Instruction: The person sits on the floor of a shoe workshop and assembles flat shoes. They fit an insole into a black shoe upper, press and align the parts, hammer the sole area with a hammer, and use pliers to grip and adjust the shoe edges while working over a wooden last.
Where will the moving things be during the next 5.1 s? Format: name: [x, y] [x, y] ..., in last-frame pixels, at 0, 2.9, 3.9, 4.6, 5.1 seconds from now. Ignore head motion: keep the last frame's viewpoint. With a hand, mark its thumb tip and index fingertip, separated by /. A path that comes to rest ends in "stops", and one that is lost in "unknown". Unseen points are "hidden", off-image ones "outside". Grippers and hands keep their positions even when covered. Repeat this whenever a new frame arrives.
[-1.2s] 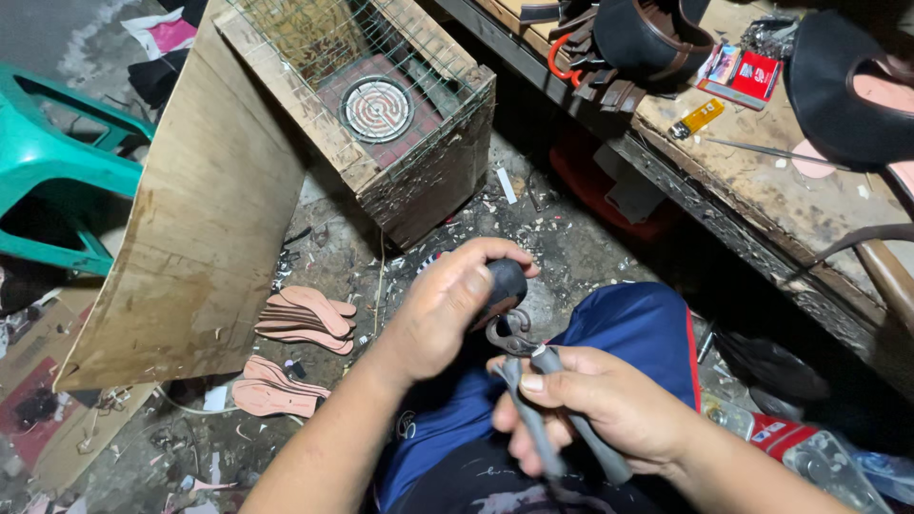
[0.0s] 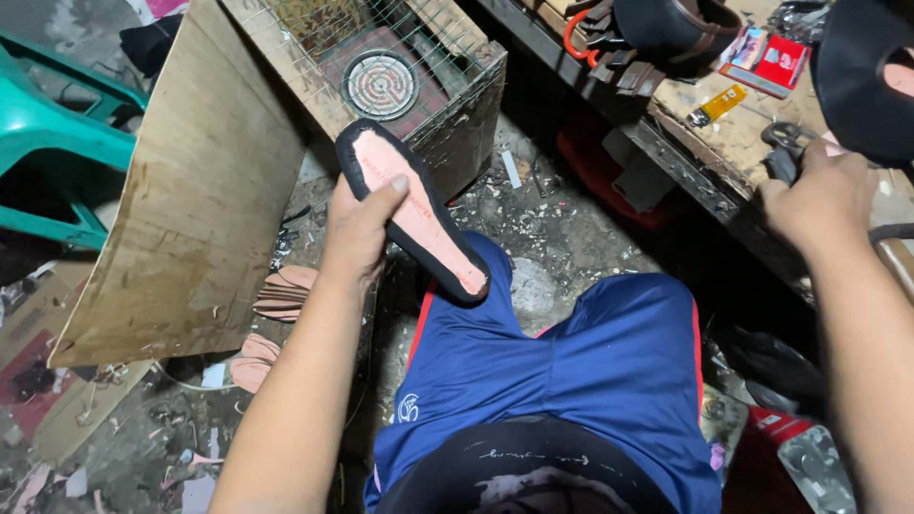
black flat shoe on wooden last: [413, 211] [449, 288] [457, 290] [465, 292] [470, 318]
stack of black shoe uppers with brown trim: [674, 31] [674, 31] outside outside outside
left hand: [400, 183]/[393, 158] [446, 276]/[452, 267] [454, 274]/[438, 254] [465, 269]/[438, 240] [620, 128]/[618, 86]

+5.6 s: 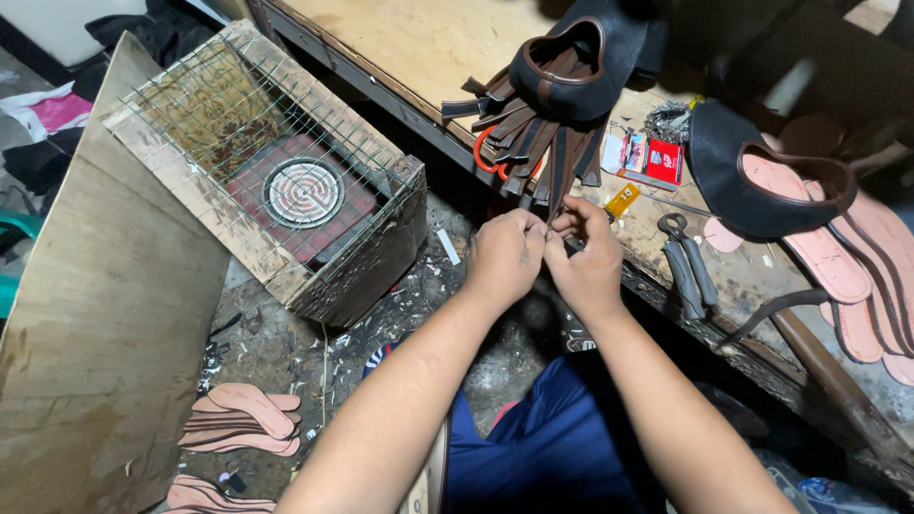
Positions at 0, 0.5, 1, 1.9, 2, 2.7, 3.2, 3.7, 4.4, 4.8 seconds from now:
black and brown leather strap: [554, 183] [518, 191] [529, 245] [481, 342] [462, 376] [409, 394] [400, 378] [226, 334] [279, 204] [285, 205]
brown leather strap: [568, 174] [592, 173] [556, 145] [610, 147] stops
left hand: [540, 226]/[539, 230] [489, 226]/[491, 230] [500, 286]/[501, 281] [448, 369]/[444, 369] [426, 353]/[434, 354] [352, 330]/[366, 345] [401, 385]/[410, 367] [218, 319]/[216, 310] [214, 196]/[244, 186] [218, 200]/[251, 193]
right hand: [552, 229]/[570, 196] [648, 201]/[645, 182] [576, 164]/[575, 146] [491, 359]/[472, 364] [482, 385]/[468, 392] [472, 462]/[478, 480] [484, 456]/[483, 461] [569, 398]/[573, 378] [553, 359]/[555, 356] [559, 369]/[561, 365]

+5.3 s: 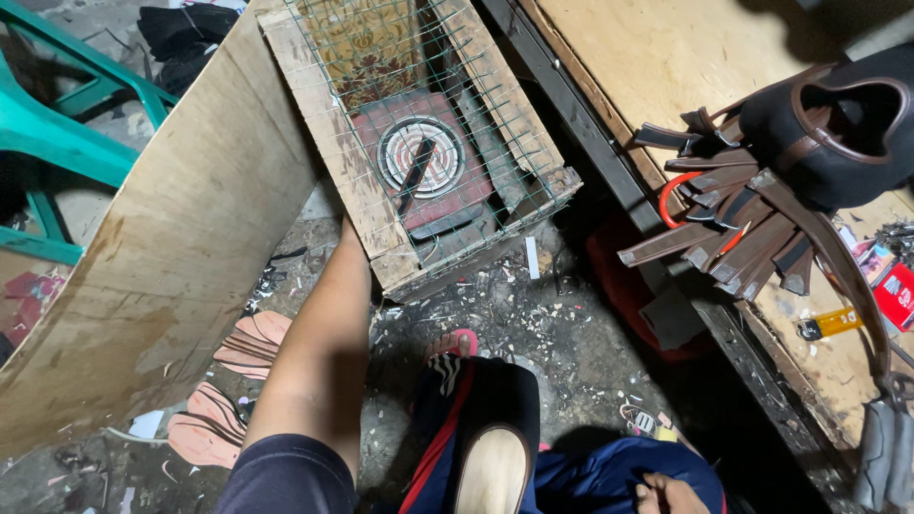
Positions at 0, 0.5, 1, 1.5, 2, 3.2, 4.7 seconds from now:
black and brown leather strap: [414, 176] [303, 176] [379, 164] [380, 162] [409, 154] outside outside
left hand: [354, 148]/[384, 147] [331, 158]/[354, 150] [342, 151]/[369, 156] [346, 152]/[372, 153] [368, 146]/[398, 144] outside outside
right hand: [642, 467]/[650, 466] [639, 471]/[647, 465] [640, 469]/[649, 465] [640, 470]/[648, 465] [643, 475]/[648, 467] outside outside

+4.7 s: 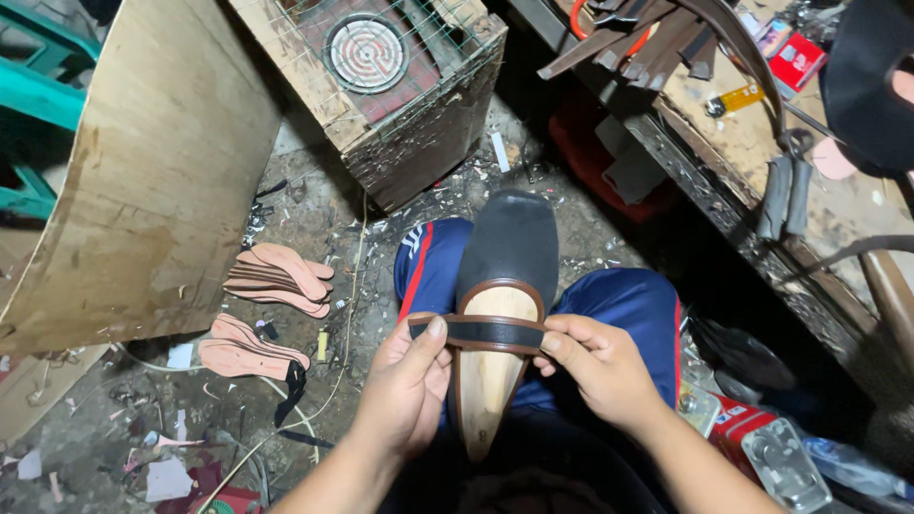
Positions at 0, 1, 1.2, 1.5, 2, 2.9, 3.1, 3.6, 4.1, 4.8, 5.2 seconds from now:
black flat shoe on wooden last: [498, 311] [550, 329] [584, 293] [555, 297] [539, 296] [537, 292] [537, 291] [541, 295] stops
black and brown leather strap: [488, 334] [547, 352] [528, 306] [542, 316] [543, 267] [542, 269] [542, 268] [548, 266] [548, 273] [543, 278] [544, 288]
left hand: [436, 322]/[446, 319] [504, 332]/[541, 317] [544, 337]/[517, 247] [548, 339]/[547, 250] [541, 340]/[538, 244] [543, 328]/[541, 259] [543, 326]/[540, 259] [539, 328]/[535, 276] [540, 323]/[534, 307] [535, 314]/[534, 266] [530, 315]/[535, 279]
right hand: [547, 338]/[526, 334] [586, 360]/[568, 339] [567, 379]/[560, 365] [591, 302]/[589, 285] [564, 271]/[556, 260] [576, 285]/[557, 267] [572, 283]/[556, 262] [572, 293]/[549, 273] [566, 296]/[545, 282] [564, 311]/[557, 269] [547, 316]/[554, 272]

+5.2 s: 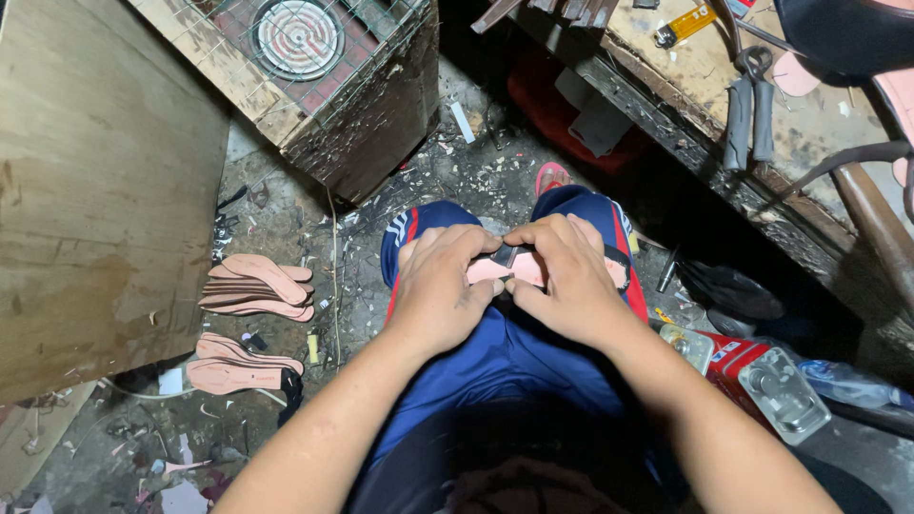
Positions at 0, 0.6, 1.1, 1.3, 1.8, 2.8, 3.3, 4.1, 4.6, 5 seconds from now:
black flat shoe on wooden last: [510, 267] [537, 253] [545, 265] [536, 263] [532, 265] [548, 269] [572, 249] [497, 308] [487, 290] [506, 276]
wooden-handled cobbler's hammer: [863, 197] [864, 194] [636, 280] [641, 347] [558, 298] [635, 276] [886, 239] [888, 220] stops
black and brown leather strap: [506, 258] [499, 256] [511, 261] [507, 259] [502, 248] [507, 267] [526, 283] [498, 263] hidden hidden
left hand: [495, 288]/[494, 250] [486, 269]/[487, 229] [522, 299]/[504, 236] [515, 299]/[504, 234] [510, 303]/[484, 225] [512, 302]/[502, 238] [536, 313]/[540, 223] [474, 294]/[519, 289] [451, 231]/[503, 249] [458, 224]/[512, 219]
right hand: [514, 286]/[513, 239] [825, 235]/[884, 207] [656, 335]/[667, 292] [597, 354]/[609, 298] [575, 347]/[581, 294] [626, 323]/[646, 279] [858, 286]/outside [659, 355]/[670, 315] [552, 369]/[550, 308] [489, 350]/[491, 234]

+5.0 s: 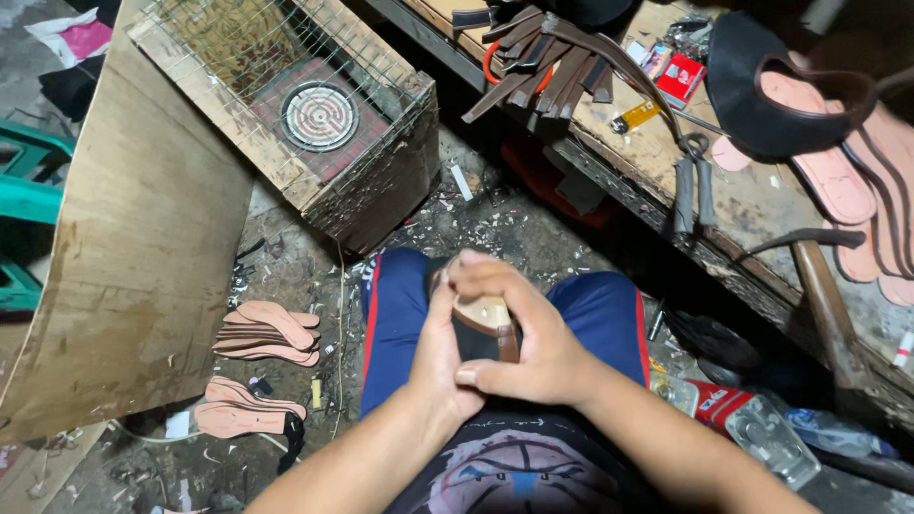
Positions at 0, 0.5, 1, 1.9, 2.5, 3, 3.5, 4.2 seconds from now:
black flat shoe on wooden last: [481, 321] [460, 327] [404, 303] [378, 355] [402, 350] [396, 347] [389, 341] [554, 184]
wooden-handled cobbler's hammer: [817, 274] [817, 274] [817, 274] [671, 304] [535, 332] [561, 285] [809, 256] [877, 279]
black and brown leather strap: hidden hidden hidden [394, 376] [419, 393] [405, 378] [381, 340] [565, 179]
left hand: [446, 278]/[490, 274] [429, 285]/[474, 281] [426, 333]/[381, 279] [290, 279]/[325, 284] [355, 270]/[373, 272] [339, 271]/[360, 274] [338, 300]/[344, 297] [589, 336]/[546, 225]
right hand: [463, 380]/[465, 288] [464, 332]/[478, 329] [447, 247]/[418, 256] unknown

